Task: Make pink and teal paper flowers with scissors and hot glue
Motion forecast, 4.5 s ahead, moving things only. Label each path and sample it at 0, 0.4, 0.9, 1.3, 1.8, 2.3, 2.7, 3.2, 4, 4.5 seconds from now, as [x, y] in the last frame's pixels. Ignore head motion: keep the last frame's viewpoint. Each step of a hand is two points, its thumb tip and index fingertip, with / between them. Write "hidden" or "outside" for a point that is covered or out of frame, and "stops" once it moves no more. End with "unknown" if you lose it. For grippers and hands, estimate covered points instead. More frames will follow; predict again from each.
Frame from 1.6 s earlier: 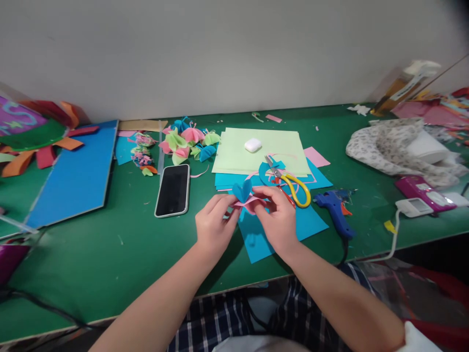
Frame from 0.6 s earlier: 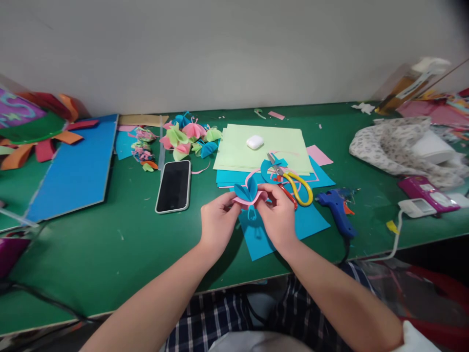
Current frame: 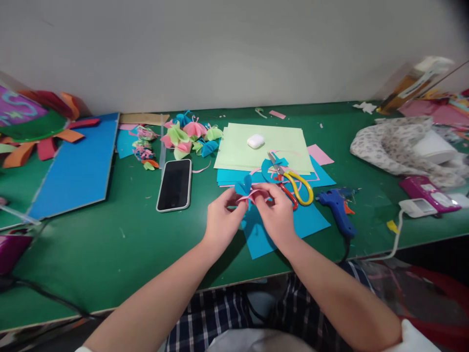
pink and teal folded paper flower: [247, 194] [249, 205] [255, 219] [261, 221] [197, 148] [191, 142] [198, 139] [201, 143] stops
left hand: [247, 199]/[245, 191] [234, 200]/[241, 194] [244, 217]/[248, 209] [256, 220]/[259, 216] [197, 148]/[196, 151] [192, 147]/[183, 146] [198, 148]/[190, 145] [192, 172]/[175, 162] [185, 204]/[170, 191] [183, 215]/[171, 200]
right hand: [258, 193]/[252, 188] [265, 199]/[253, 201] [277, 186]/[261, 182] [284, 181]/[272, 177] [289, 177]/[276, 175] [285, 180]/[273, 179] [285, 179]/[274, 180] [282, 180]/[271, 180] [280, 186]/[270, 185] [261, 200]/[252, 200]

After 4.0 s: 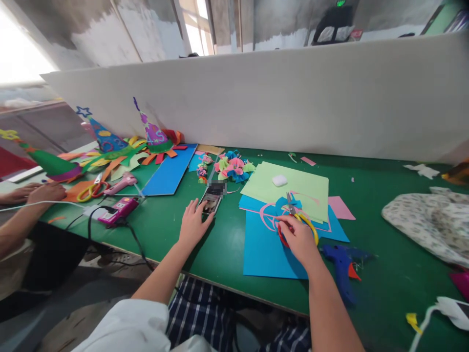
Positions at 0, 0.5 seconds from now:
right hand: [281, 222]/[275, 219] [264, 229]/[259, 226]

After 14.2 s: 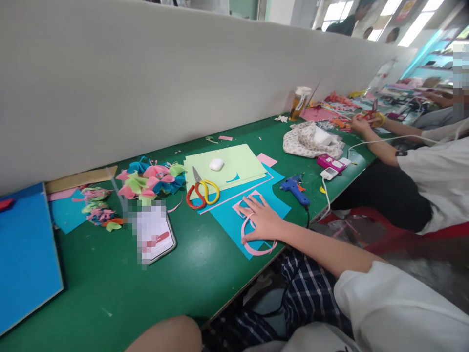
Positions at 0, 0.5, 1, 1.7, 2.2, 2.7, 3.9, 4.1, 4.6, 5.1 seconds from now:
bunch of pink and teal paper scraps: [254, 225] [258, 246] [286, 186] [241, 187] [243, 192] hidden hidden hidden hidden [377, 267]
right hand: [242, 245]/[236, 206] [258, 248]/[249, 247] [291, 165]/[283, 173] [239, 190]/[233, 180] [245, 184]/[234, 172] [237, 201]/[225, 183] [238, 187]/[217, 175] [231, 210]/[217, 202] [358, 201]/[345, 207] [370, 249]/[372, 245]

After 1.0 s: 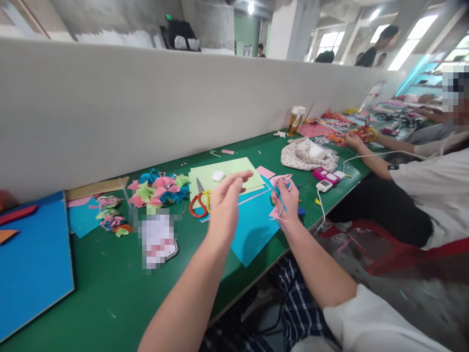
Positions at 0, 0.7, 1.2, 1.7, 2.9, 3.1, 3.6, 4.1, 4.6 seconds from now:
bunch of pink and teal paper scraps: [279, 197] [239, 197] [240, 202] hidden hidden hidden hidden [367, 276] [330, 289]
left hand: [242, 185]/[247, 180] [236, 185]/[242, 184] [237, 183]/[245, 182] [234, 186]/[241, 187] [225, 179]/[246, 173] [221, 183]/[239, 176] [313, 233]/[320, 232] [361, 314]/[352, 305] [333, 299]/[339, 304]
right hand: [283, 178]/[276, 185] [237, 200]/[231, 191] [242, 195]/[232, 184] [234, 209]/[224, 193] [234, 196]/[217, 187] [228, 216]/[217, 209] [341, 211]/[331, 217] [359, 258]/[361, 255] [326, 279]/[318, 275]

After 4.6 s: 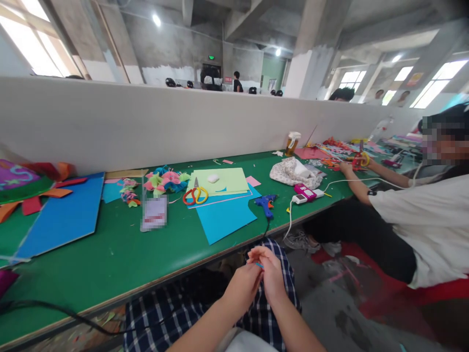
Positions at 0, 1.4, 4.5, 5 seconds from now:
left hand: [262, 273]/[267, 280] [251, 262]/[247, 282] [239, 249]/[246, 242] [240, 261]/[240, 253]
right hand: [258, 255]/[252, 251] [241, 262]/[228, 265] [290, 258]/[290, 256] [288, 247]/[285, 248]

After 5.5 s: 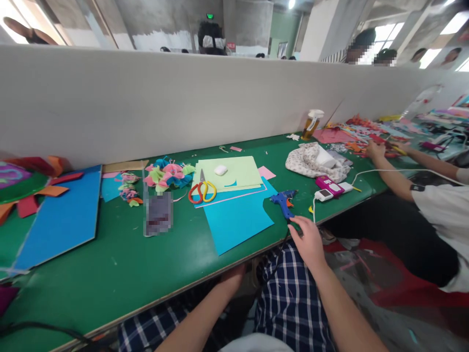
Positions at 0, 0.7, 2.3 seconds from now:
large teal paper sheet: [236, 221] [234, 223] [222, 229]
left hand: [257, 260]/[257, 252] [230, 265]/[235, 245] [253, 208]/[251, 202]
right hand: [290, 226]/[289, 220] [288, 207]/[286, 203] unknown

